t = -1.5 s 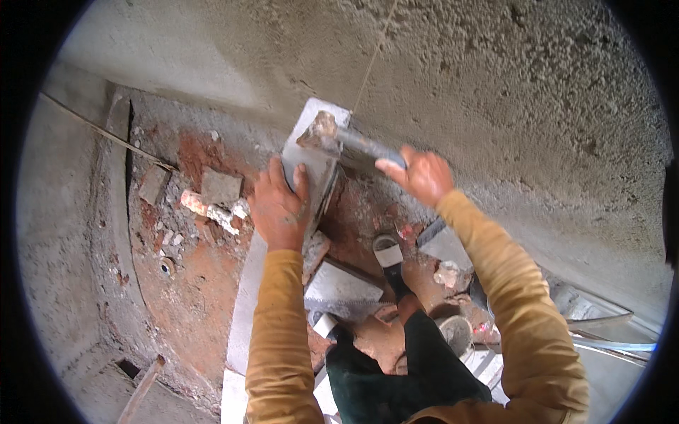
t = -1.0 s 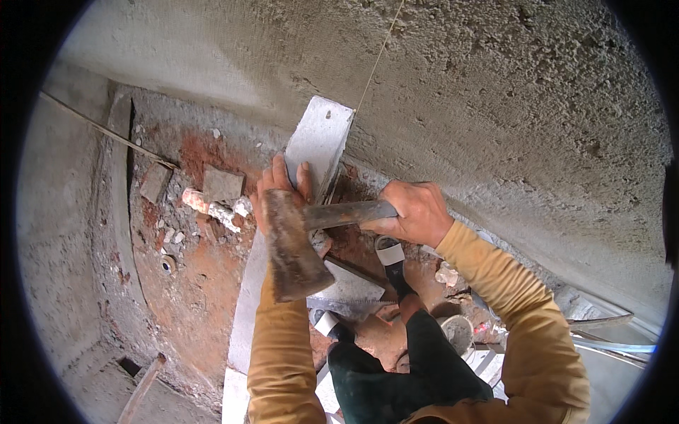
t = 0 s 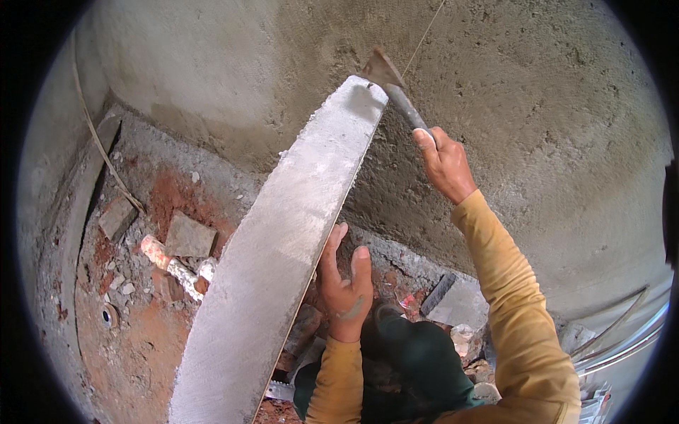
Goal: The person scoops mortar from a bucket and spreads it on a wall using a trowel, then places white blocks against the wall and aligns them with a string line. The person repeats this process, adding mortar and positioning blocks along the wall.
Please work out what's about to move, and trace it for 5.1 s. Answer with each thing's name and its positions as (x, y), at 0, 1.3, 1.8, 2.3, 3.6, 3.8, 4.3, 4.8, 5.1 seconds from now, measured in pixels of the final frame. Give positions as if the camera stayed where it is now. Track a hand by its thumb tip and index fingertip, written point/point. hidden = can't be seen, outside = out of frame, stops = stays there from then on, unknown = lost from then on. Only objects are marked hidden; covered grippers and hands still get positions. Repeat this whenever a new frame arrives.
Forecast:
rusty hatchet-style hammer: (398, 95) (412, 78) (394, 89) (525, 254) (457, 313) (443, 333) stops
hand saw with orange handle: (279, 391) (279, 391) (279, 391) (279, 391) (279, 391) (279, 391) (399, 389) (489, 283) (465, 283)
left hand: (362, 252)/(337, 228) (368, 249)/(340, 224) (366, 250)/(340, 224) (456, 307)/(472, 311) (488, 384)/(483, 374) (460, 383)/(452, 376) (408, 405)/(398, 400) outside outside
right hand: (421, 134)/(430, 147) (423, 123)/(434, 143) (419, 124)/(434, 149) (498, 294)/(471, 313) (441, 346)/(442, 339) (408, 400)/(405, 381) (467, 393)/(462, 386) (537, 284)/(540, 280) (532, 283)/(533, 280)

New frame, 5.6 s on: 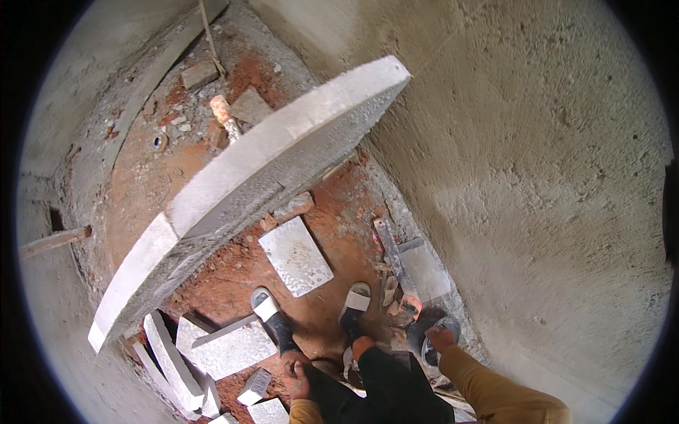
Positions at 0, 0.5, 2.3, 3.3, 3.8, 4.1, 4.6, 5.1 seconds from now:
left hand: (297, 363)/(293, 361) (304, 418)/(301, 418) (289, 383)/(293, 384) outside outside outside (209, 417)/(214, 419) (217, 417)/(219, 414)
right hand: (426, 333)/(430, 334) (451, 319)/(453, 318) (413, 120)/(414, 128) (402, 100)/(393, 108) (400, 101)/(393, 107) (396, 102)/(391, 112) (395, 106)/(390, 116) (389, 104)/(389, 113)

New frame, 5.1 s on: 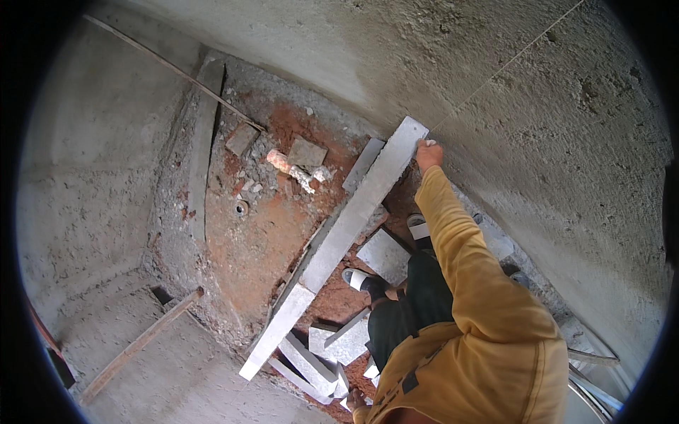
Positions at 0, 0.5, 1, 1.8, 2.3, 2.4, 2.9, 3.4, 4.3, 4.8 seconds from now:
small white cut block: (371, 368) (371, 368) (371, 368) (371, 368) (371, 368) (371, 368) (371, 368) (371, 368) (375, 369) (358, 389)
left hand: (354, 390)/(355, 388) (361, 381)/(363, 380) (381, 384)/(382, 384) (443, 364)/(446, 364) (424, 360)/(426, 358) (425, 358)/(427, 357) (466, 340)/(470, 338) (416, 360)/(418, 358) (420, 351)/(424, 350) (377, 375)/(380, 355)
right hand: (419, 139)/(421, 144) (410, 123)/(406, 125) (415, 124)/(421, 133) (399, 124)/(422, 132) (417, 133)/(439, 140) (425, 147)/(445, 150) (434, 168)/(440, 159) (412, 254)/(413, 236) (382, 360)/(365, 356) (362, 402)/(338, 389)

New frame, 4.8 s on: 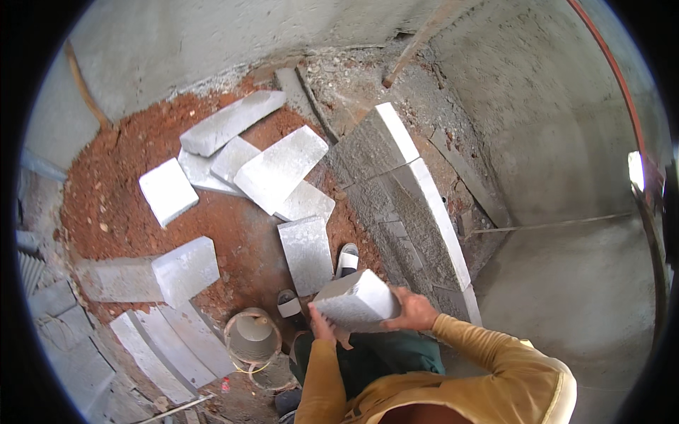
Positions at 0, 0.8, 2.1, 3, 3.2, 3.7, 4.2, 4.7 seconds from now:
small white cut block: (355, 300) (374, 233) (378, 220) (415, 121) stops
left hand: (309, 303)/(321, 304) (310, 240)/(312, 243) (325, 239)/(327, 235) (336, 368)/(339, 372) (324, 364)/(329, 364) (321, 348)/(327, 353) (323, 358)/(327, 359) (320, 353)/(324, 357)
right hand: (383, 323)/(392, 285) (430, 245)/(422, 218) (433, 227)/(425, 201) (427, 128)/(438, 119) (425, 129)/(435, 118) (423, 131)/(432, 106) stops

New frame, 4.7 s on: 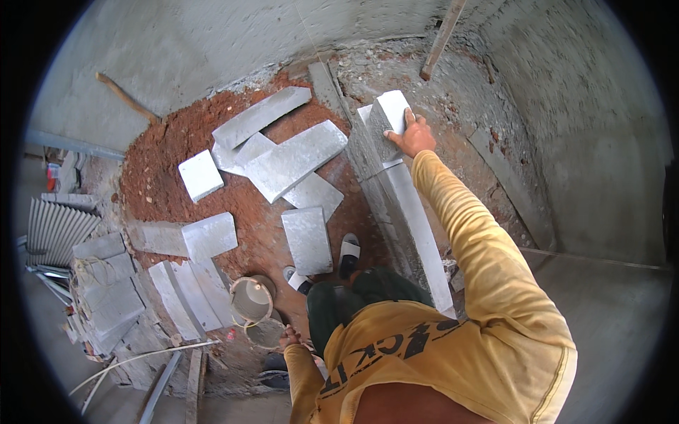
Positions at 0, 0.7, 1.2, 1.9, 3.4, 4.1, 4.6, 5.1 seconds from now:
left hand: (287, 325)/(292, 330) (271, 325)/(274, 327) (264, 324)/(259, 322) (196, 237)/(193, 241) (285, 255)/(279, 254) (273, 257)/(267, 256) (359, 264)/(351, 259) (432, 287)/(430, 284)
right hand: (389, 137)/(410, 110) (384, 142)/(412, 113) (439, 177)/(458, 166) (349, 350)/(348, 354) (329, 385)/(327, 386) (335, 377)/(331, 377) (306, 374)/(303, 376) (291, 353)/(289, 351)

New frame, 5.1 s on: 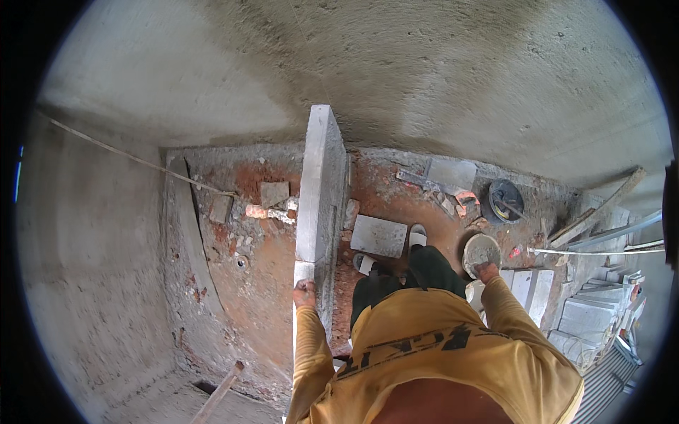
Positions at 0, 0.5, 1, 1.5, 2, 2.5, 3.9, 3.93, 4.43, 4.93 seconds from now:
larger white rectangular block: (392, 335) (392, 335) (392, 335) (392, 335) (392, 335) (392, 335) (397, 322) (396, 322) (398, 321) (411, 287)
left hand: (310, 282)/(311, 283) (332, 293)/(333, 295) (369, 298)/(367, 303) (375, 315)/(376, 319) (466, 301)/(469, 303) (480, 301)/(484, 300) (389, 337)/(386, 345) (389, 338)/(386, 345) (402, 334)/(394, 341) (413, 310)/(418, 299)
right hand: (473, 270)/(474, 267) (473, 232)/(476, 234) (483, 207)/(486, 207) (468, 189)/(470, 188) (390, 142)/(394, 140) (411, 168)/(416, 163) (448, 291)/(450, 284) (448, 289)/(451, 281) (404, 307)/(407, 293) (422, 294)/(423, 267)

